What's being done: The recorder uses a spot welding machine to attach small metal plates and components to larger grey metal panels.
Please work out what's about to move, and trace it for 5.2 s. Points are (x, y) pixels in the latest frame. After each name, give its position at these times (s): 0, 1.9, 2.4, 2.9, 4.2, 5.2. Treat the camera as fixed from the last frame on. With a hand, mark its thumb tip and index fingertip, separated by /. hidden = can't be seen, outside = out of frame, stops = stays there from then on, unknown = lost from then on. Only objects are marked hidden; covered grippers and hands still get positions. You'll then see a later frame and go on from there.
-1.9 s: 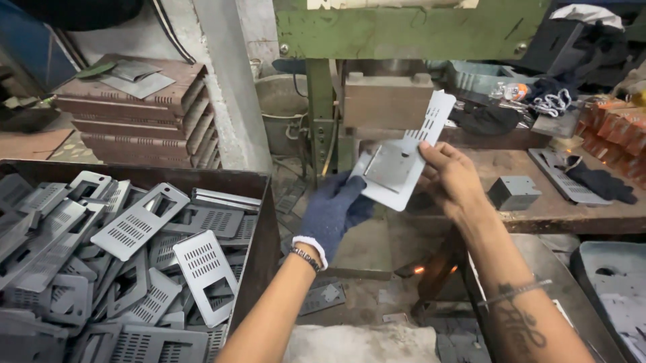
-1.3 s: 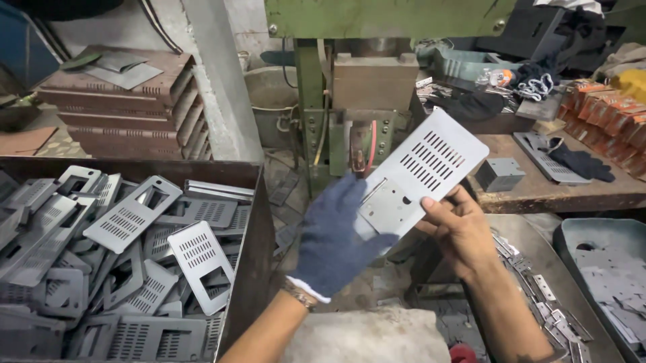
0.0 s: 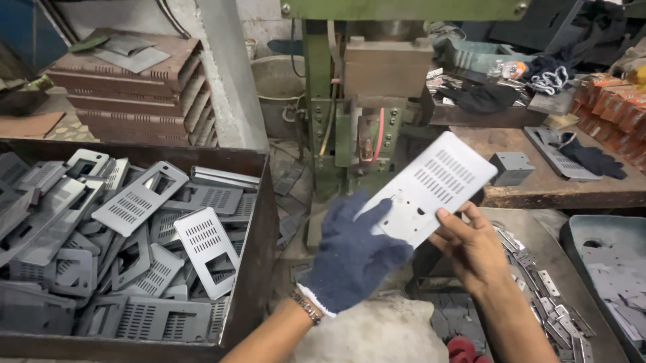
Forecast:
flat metal file: hidden hidden (642, 273) (384, 137) (387, 161) (379, 147)
right hand: (444, 214)/(445, 203) (618, 311)/(643, 339) (609, 275)/(617, 283) (409, 163)/(406, 146) (408, 197)/(401, 166) (398, 171)/(396, 154)

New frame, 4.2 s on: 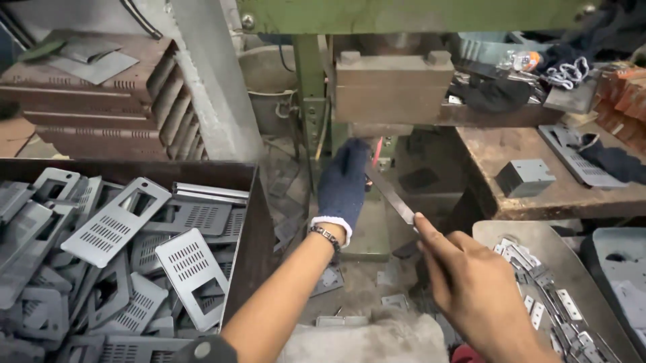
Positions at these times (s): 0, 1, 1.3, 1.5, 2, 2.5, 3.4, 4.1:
flat metal file: (396, 202) (386, 184) (387, 184) (379, 165) (402, 208) (397, 192) (391, 206) (376, 172)
left hand: (357, 144)/(365, 146) (354, 138)/(360, 142) (353, 131)/(360, 149) (350, 127)/(356, 140) (352, 147)/(363, 171) (358, 135)/(368, 158) (354, 147)/(366, 164) (347, 120)/(353, 129)
right hand: (423, 248)/(413, 209) (410, 215)/(407, 193) (408, 222)/(404, 195) (399, 202)/(396, 183) (430, 259)/(423, 220) (422, 229)/(416, 202) (417, 249)/(411, 217) (392, 203)/(386, 180)

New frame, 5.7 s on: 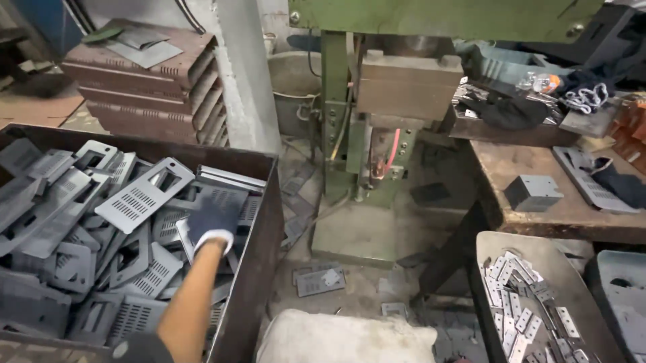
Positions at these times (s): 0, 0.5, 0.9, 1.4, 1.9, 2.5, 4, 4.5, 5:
grey vented panel with rectangular cutout: (194, 238) (206, 248) (144, 219) hidden (331, 263) (356, 256) (368, 225) (356, 196) (381, 156)
small metal hinge: hidden hidden hidden hidden (525, 313) (374, 275) (385, 241) (371, 210) (396, 165)
left hand: (242, 204)/(213, 198) (210, 252)/(174, 250) (151, 198)/(161, 187) (218, 207)/(240, 200) (325, 238)/(329, 223) (351, 267)/(353, 248) (351, 232)/(354, 215) (337, 203)/(341, 190) (367, 153)/(373, 149)

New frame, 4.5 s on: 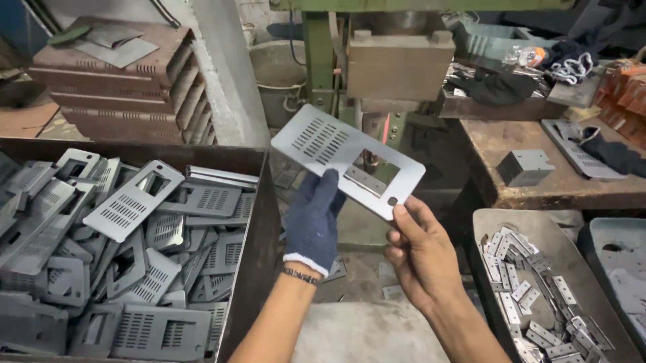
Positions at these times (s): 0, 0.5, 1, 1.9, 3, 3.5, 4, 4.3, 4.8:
grey vented panel with rectangular cutout: (348, 159) (370, 123) (370, 130) (379, 135) (372, 127) (373, 137) (360, 143) (337, 149) (369, 226)
small metal hinge: (364, 180) (386, 135) (392, 139) (392, 143) (374, 136) (358, 148) (344, 160) (336, 166) (359, 256)
small grey plate with holes: (532, 159) (532, 159) (532, 159) (532, 159) (532, 159) (532, 159) (532, 159) (542, 155) (479, 177)
left hand: (330, 176)/(333, 164) (356, 125)/(362, 121) (354, 128)/(360, 127) (348, 120)/(353, 118) (344, 111)/(351, 112) (335, 108)/(341, 109) (332, 125)/(333, 123) (314, 136)/(326, 133) (341, 216)/(345, 199)
right hand: (402, 208)/(396, 197) (417, 150)/(416, 151) (415, 151)/(415, 152) (415, 165)/(417, 167) (400, 154)/(404, 159) (408, 166)/(402, 169) (532, 168)/(554, 170) (527, 166)/(573, 156) (487, 207)/(517, 160)

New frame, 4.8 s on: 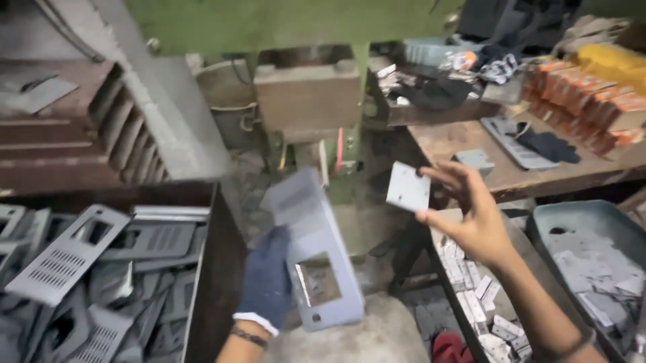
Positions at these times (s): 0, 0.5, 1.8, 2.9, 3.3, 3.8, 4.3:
grey vented panel with rectangular cutout: (313, 249) (332, 253) (368, 230) (364, 230) (362, 231) (363, 227) (361, 207)
small metal hinge: (305, 282) (315, 289) (339, 242) (334, 244) (333, 243) (337, 241) (335, 224)
small grey plate with holes: (408, 188) (334, 305) (359, 269) (353, 269) (351, 269) (353, 263) (351, 244)
left hand: (281, 243)/(285, 224) (302, 240)/(303, 227) (332, 267)/(337, 248) (326, 267)/(327, 249) (324, 266)/(326, 249) (326, 265)/(332, 248) (327, 252)/(335, 235)
right hand: (421, 215)/(443, 166) (362, 322)/(360, 248) (383, 243)/(381, 237) (380, 245)/(376, 239) (377, 246)/(374, 238) (381, 238)/(377, 232) (380, 217)/(375, 210)

